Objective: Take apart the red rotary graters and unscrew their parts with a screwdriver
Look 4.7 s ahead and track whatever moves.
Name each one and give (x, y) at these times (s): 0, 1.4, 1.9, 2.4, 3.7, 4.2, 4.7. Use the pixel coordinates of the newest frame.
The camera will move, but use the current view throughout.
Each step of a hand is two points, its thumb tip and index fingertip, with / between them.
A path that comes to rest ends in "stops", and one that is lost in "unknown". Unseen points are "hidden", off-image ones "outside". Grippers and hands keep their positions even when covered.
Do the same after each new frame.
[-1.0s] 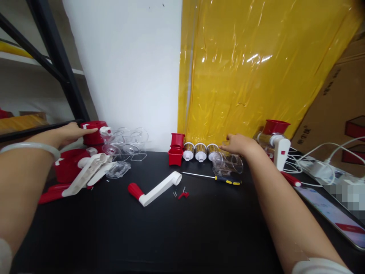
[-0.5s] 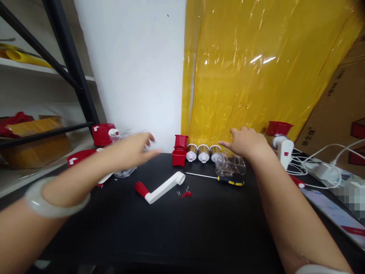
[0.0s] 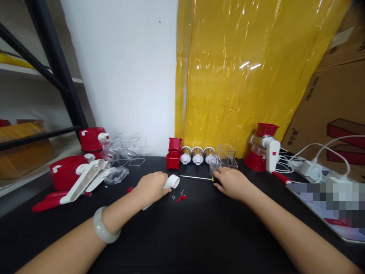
white crank handle with red grip: (156, 195) (157, 167) (157, 170) (158, 170) (156, 188) (156, 190) (157, 186)
black and yellow screwdriver: (213, 180) (211, 163) (210, 169) (210, 170) (211, 170) (210, 171) (208, 166)
left hand: (170, 188)/(166, 185) (163, 159)/(159, 160) (163, 162)/(161, 159) (165, 165)/(165, 159) (168, 175)/(168, 174) (169, 177)/(167, 176) unknown
right hand: (217, 182)/(217, 177) (218, 171)/(219, 166) (218, 174)/(217, 170) (217, 174)/(217, 171) (226, 162)/(229, 171) (224, 167)/(224, 167) (223, 165)/(224, 159)

